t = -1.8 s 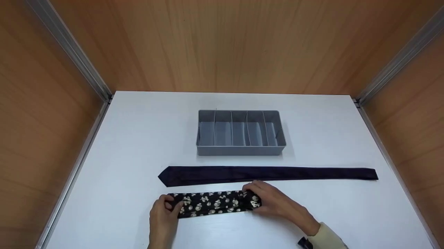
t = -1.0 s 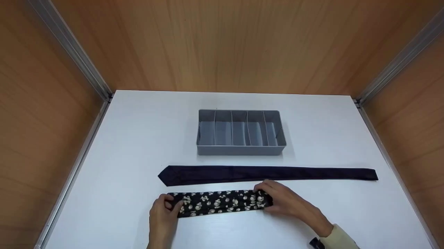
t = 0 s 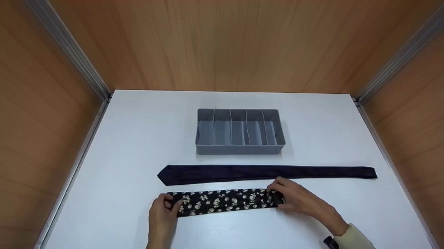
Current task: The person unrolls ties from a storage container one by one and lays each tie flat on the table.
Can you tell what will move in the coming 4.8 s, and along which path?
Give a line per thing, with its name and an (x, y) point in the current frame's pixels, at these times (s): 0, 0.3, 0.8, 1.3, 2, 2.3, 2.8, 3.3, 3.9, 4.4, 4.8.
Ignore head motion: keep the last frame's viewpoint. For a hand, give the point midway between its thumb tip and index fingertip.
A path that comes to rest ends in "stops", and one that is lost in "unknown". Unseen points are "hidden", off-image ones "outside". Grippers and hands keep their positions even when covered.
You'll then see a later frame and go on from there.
black floral patterned tie: (225, 201) (227, 200) (230, 200) (234, 200) (238, 200) (241, 200) (244, 199) (247, 200) (250, 200) (253, 199) (255, 199)
right hand: (269, 199) (273, 199) (281, 199) (286, 200) (297, 199) (301, 200) (307, 200) (313, 200) (321, 199) (325, 198) (330, 199)

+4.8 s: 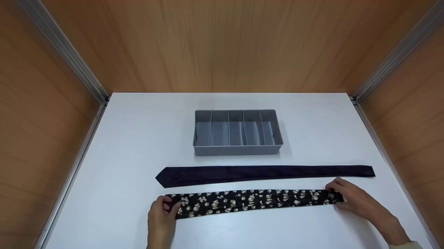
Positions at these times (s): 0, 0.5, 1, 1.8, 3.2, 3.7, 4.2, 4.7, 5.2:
black floral patterned tie: (253, 200) (256, 199) (258, 200) (262, 199) (266, 199) (268, 199) (270, 199) stops
right hand: (328, 198) (332, 198) (339, 197) (349, 195) (362, 195) (368, 196) (370, 196) (378, 194) (384, 194)

